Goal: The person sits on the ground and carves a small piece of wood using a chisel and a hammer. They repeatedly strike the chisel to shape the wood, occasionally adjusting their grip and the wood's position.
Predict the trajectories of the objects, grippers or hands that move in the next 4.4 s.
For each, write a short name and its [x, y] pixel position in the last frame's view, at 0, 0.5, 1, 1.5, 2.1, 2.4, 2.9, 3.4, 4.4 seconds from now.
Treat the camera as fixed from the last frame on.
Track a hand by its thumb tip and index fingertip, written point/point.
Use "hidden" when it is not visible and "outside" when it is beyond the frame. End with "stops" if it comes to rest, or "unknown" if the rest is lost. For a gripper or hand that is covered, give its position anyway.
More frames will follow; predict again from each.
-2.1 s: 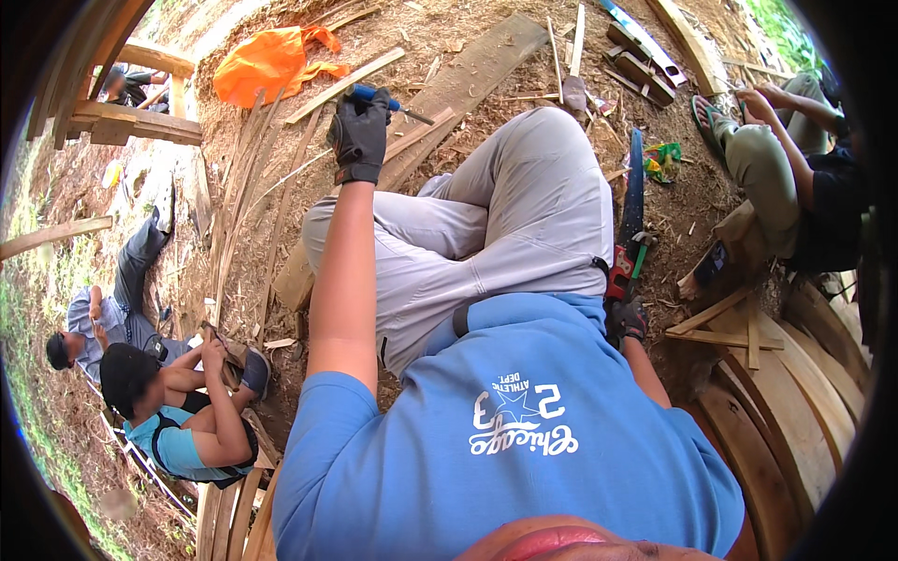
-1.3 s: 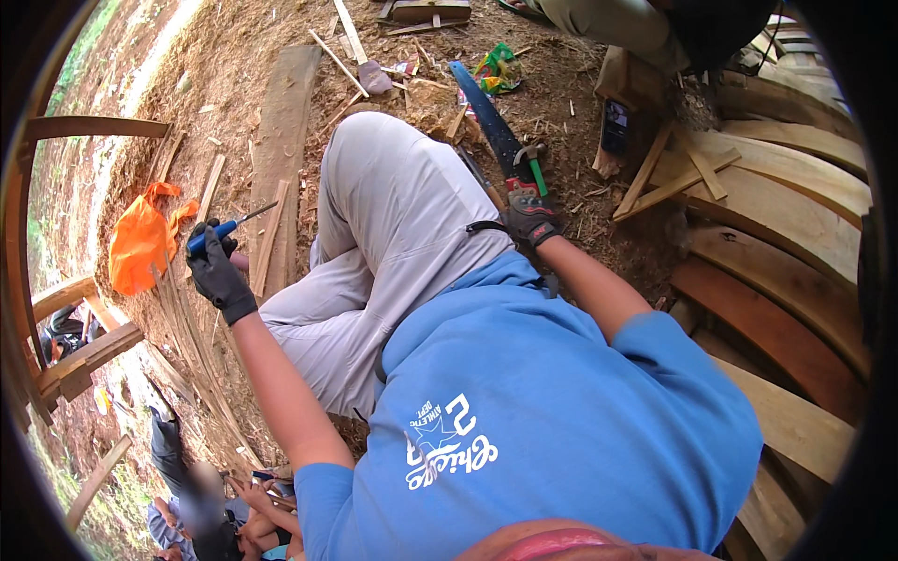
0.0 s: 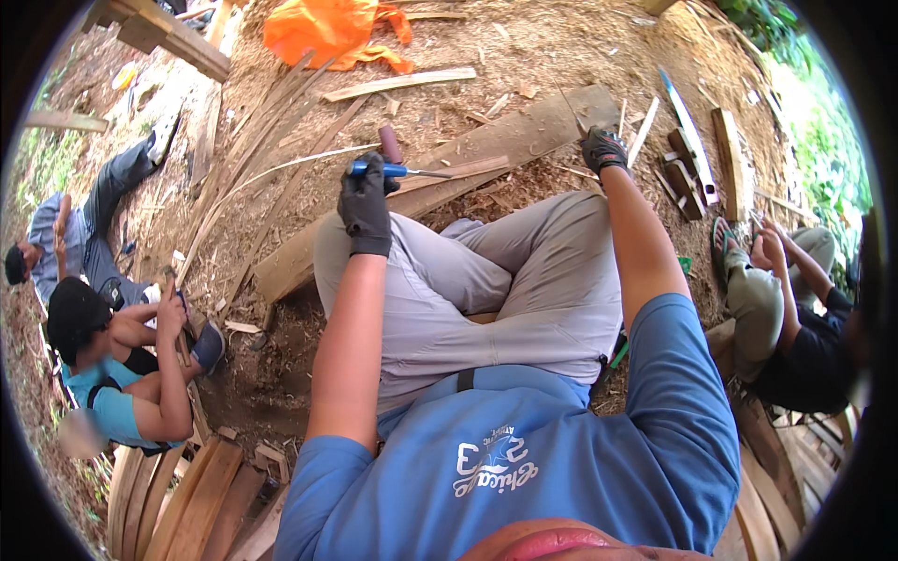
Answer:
blue-handled chisel: [401, 171] [401, 162] [481, 121] [486, 120] [498, 124] [502, 128] [515, 135] [516, 135] [504, 132]
left hand: [376, 158]/[376, 161] [382, 147]/[382, 150] [474, 95]/[467, 98] [500, 116]/[485, 112] [502, 127]/[504, 108] [508, 133]/[507, 120] [520, 141]/[525, 127] [522, 145]/[528, 132] [513, 137]/[516, 126]
right hand: [587, 141]/[594, 141] [644, 259]/[654, 260] [590, 363]/[616, 371] [583, 359]/[616, 367] [581, 360]/[616, 368] [582, 359]/[617, 368] [584, 361]/[617, 369] [585, 360]/[619, 369] [589, 365]/[609, 372]

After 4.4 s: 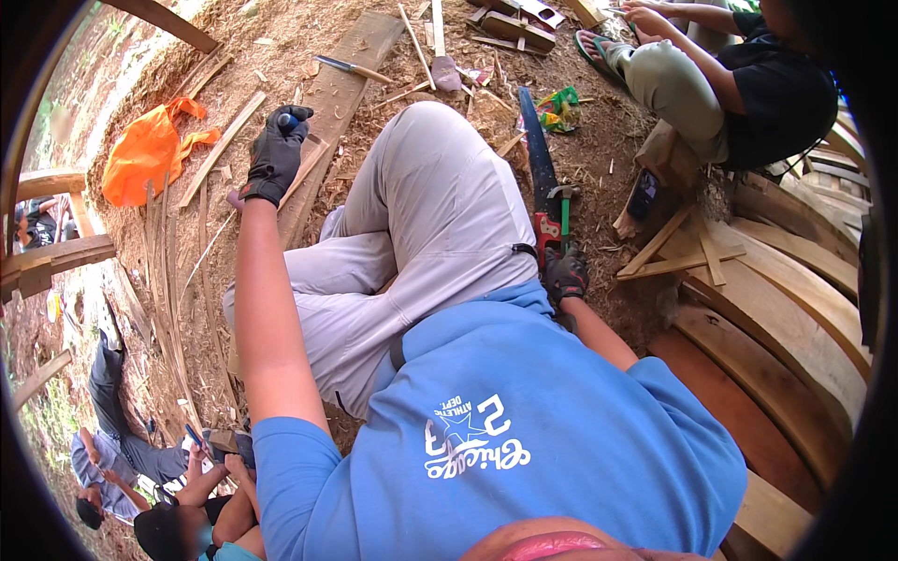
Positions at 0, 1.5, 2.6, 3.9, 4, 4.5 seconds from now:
green-handled hammer: [565, 216] [335, 76] [308, 63] [335, 63] [326, 126] [350, 101]
left hand: [306, 123]/[303, 113] [317, 116]/[315, 112] [318, 124]/[320, 118] [320, 130]/[321, 123] stops
right hand: [550, 251]/[576, 245] [367, 136]/[374, 141] [348, 143]/[350, 126] [347, 164]/[359, 152] [362, 172]/[371, 160] [375, 169]/[390, 165]

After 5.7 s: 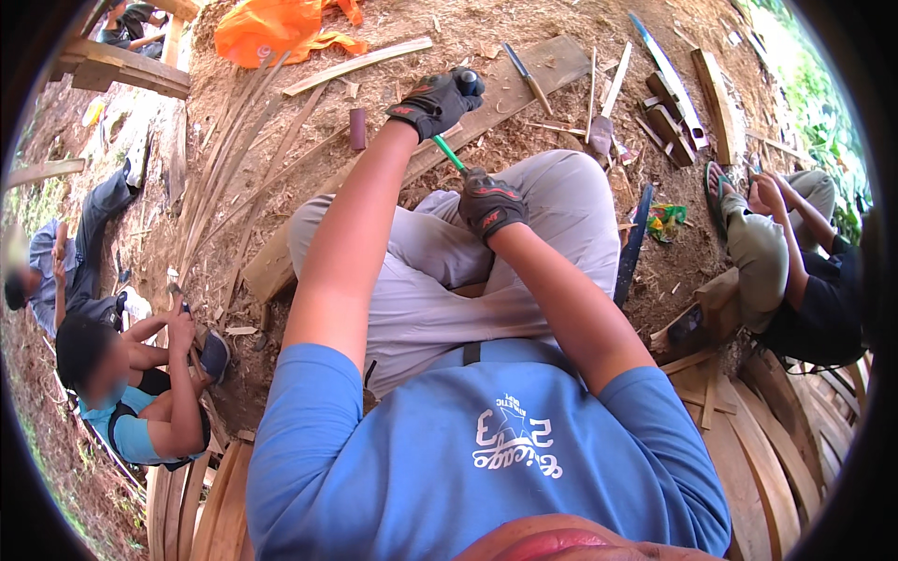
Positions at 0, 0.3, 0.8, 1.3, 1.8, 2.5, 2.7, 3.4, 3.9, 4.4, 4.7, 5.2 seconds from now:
blue-handled chisel: [469, 83] [481, 74] [420, 78] [432, 89] [435, 91] [440, 82] [445, 83] [447, 88] [447, 90] [452, 92] [445, 90] [444, 97]
green-handled hammer: [449, 153] [448, 150] [448, 148] [448, 148] [450, 151] [538, 93] [529, 22] [485, 45] [518, 27] [503, 58] [516, 115] [468, 146]
left hand: [477, 99]/[471, 94] [485, 96]/[478, 88] [432, 80]/[433, 76] [445, 96]/[442, 92] [450, 102]/[448, 97] [461, 93]/[454, 91] [465, 96]/[456, 93] [468, 104]/[460, 97] [467, 105]/[459, 98] [465, 107]/[457, 101] [465, 103]/[457, 94] [460, 114]/[454, 109]
right hand: [471, 184]/[475, 185] [472, 185]/[474, 184] [474, 183]/[475, 183] [474, 183]/[477, 183] [475, 183]/[476, 183] [564, 159]/[568, 173] [533, 109]/[541, 106] [517, 120]/[530, 129] [516, 133]/[528, 140] [513, 153]/[524, 154] [517, 185]/[526, 189] [475, 189]/[477, 186]

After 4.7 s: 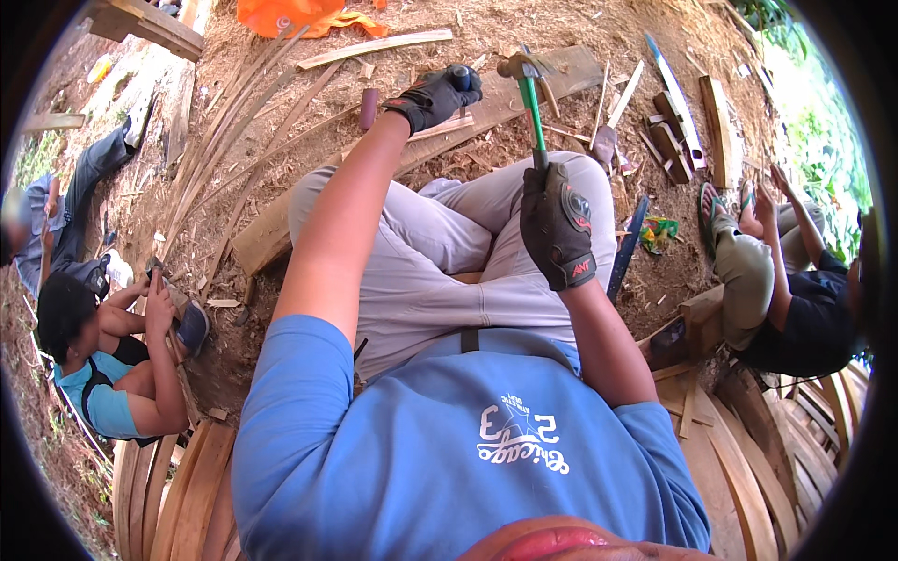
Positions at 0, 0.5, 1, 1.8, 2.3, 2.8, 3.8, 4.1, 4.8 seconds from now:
blue-handled chisel: [462, 80] [459, 86] [436, 99] [414, 87] [422, 92] [431, 91] stops
green-handled hammer: [532, 109] [475, 138] [477, 135] [478, 134] [479, 137] [479, 134] [449, 83] [443, 102] [484, 78]
left hand: [480, 94]/[472, 86] [473, 105]/[467, 99] [450, 102]/[444, 95] [418, 91]/[424, 80] [427, 96]/[433, 89] [437, 98]/[442, 84] [442, 98]/[442, 90] [433, 86]/[444, 86] [428, 88]/[441, 89]
right hand: [526, 176]/[533, 182] [478, 180]/[479, 178] [478, 177]/[484, 175] [486, 199]/[489, 191] [490, 202]/[492, 192] [487, 182]/[491, 189] [472, 147]/[493, 151] [473, 162]/[486, 166] [476, 149]/[493, 156]

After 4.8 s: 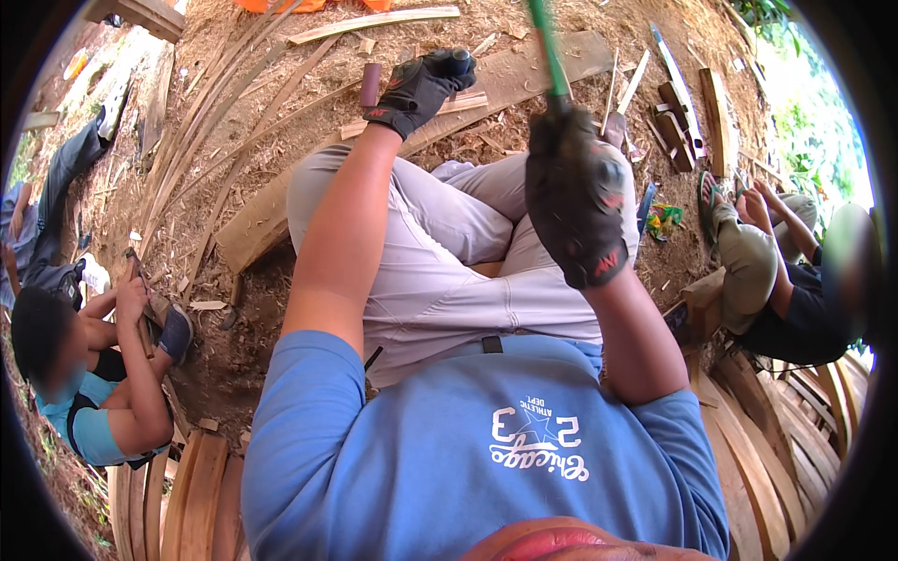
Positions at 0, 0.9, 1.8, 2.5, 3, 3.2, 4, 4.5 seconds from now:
blue-handled chisel: [459, 63] [452, 65] [380, 62] [416, 73] [419, 73] [421, 73] [424, 71] [432, 70]
green-handled hammer: [549, 50] [493, 118] [485, 115] [488, 114] [486, 113] [488, 114] [503, 27] [479, 55]
left hand: [457, 60]/[461, 65] [453, 69]/[455, 63] [397, 62]/[400, 56] [432, 76]/[431, 70] [430, 77]/[432, 70] [435, 80]/[436, 73] stops
right hand: [535, 126]/[549, 136] [503, 159]/[507, 161] [497, 165]/[501, 160] [498, 165]/[501, 156] [497, 167]/[500, 160] [499, 166]/[503, 166] [511, 121]/[532, 126] [499, 134]/[515, 142]

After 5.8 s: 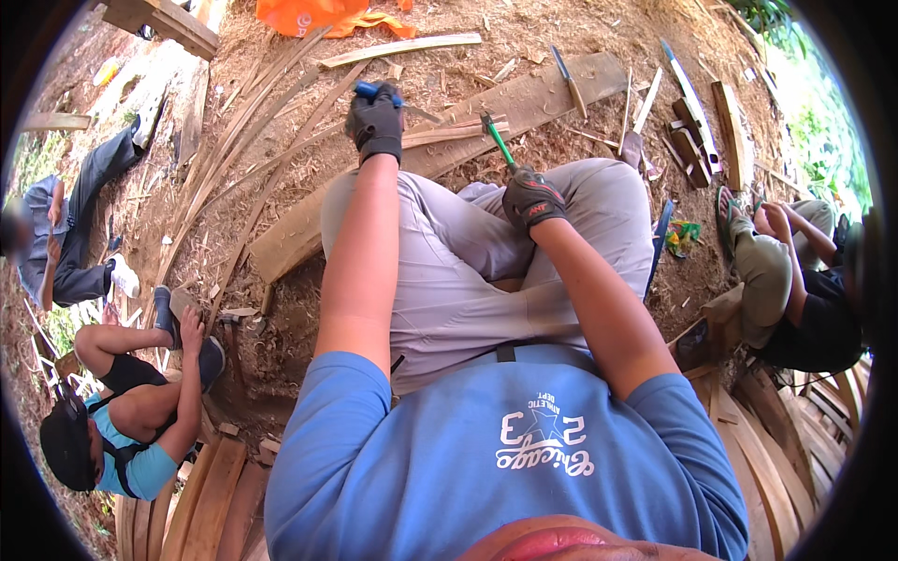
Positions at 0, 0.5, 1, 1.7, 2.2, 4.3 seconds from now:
blue-handled chisel: [393, 101] [425, 92] [429, 98] [448, 92] [444, 94] [451, 94]
green-handled hammer: [500, 143] [501, 141] [501, 142] [502, 143] [504, 149] [481, 98]
left hand: [394, 85]/[391, 88] [434, 91]/[431, 85] [441, 99]/[439, 92] [454, 97]/[454, 90] stops
right hand: [517, 186]/[522, 183] [515, 184]/[521, 180] [516, 188]/[522, 183] [515, 188]/[523, 184] [520, 191]/[525, 192] [517, 162]/[528, 159]

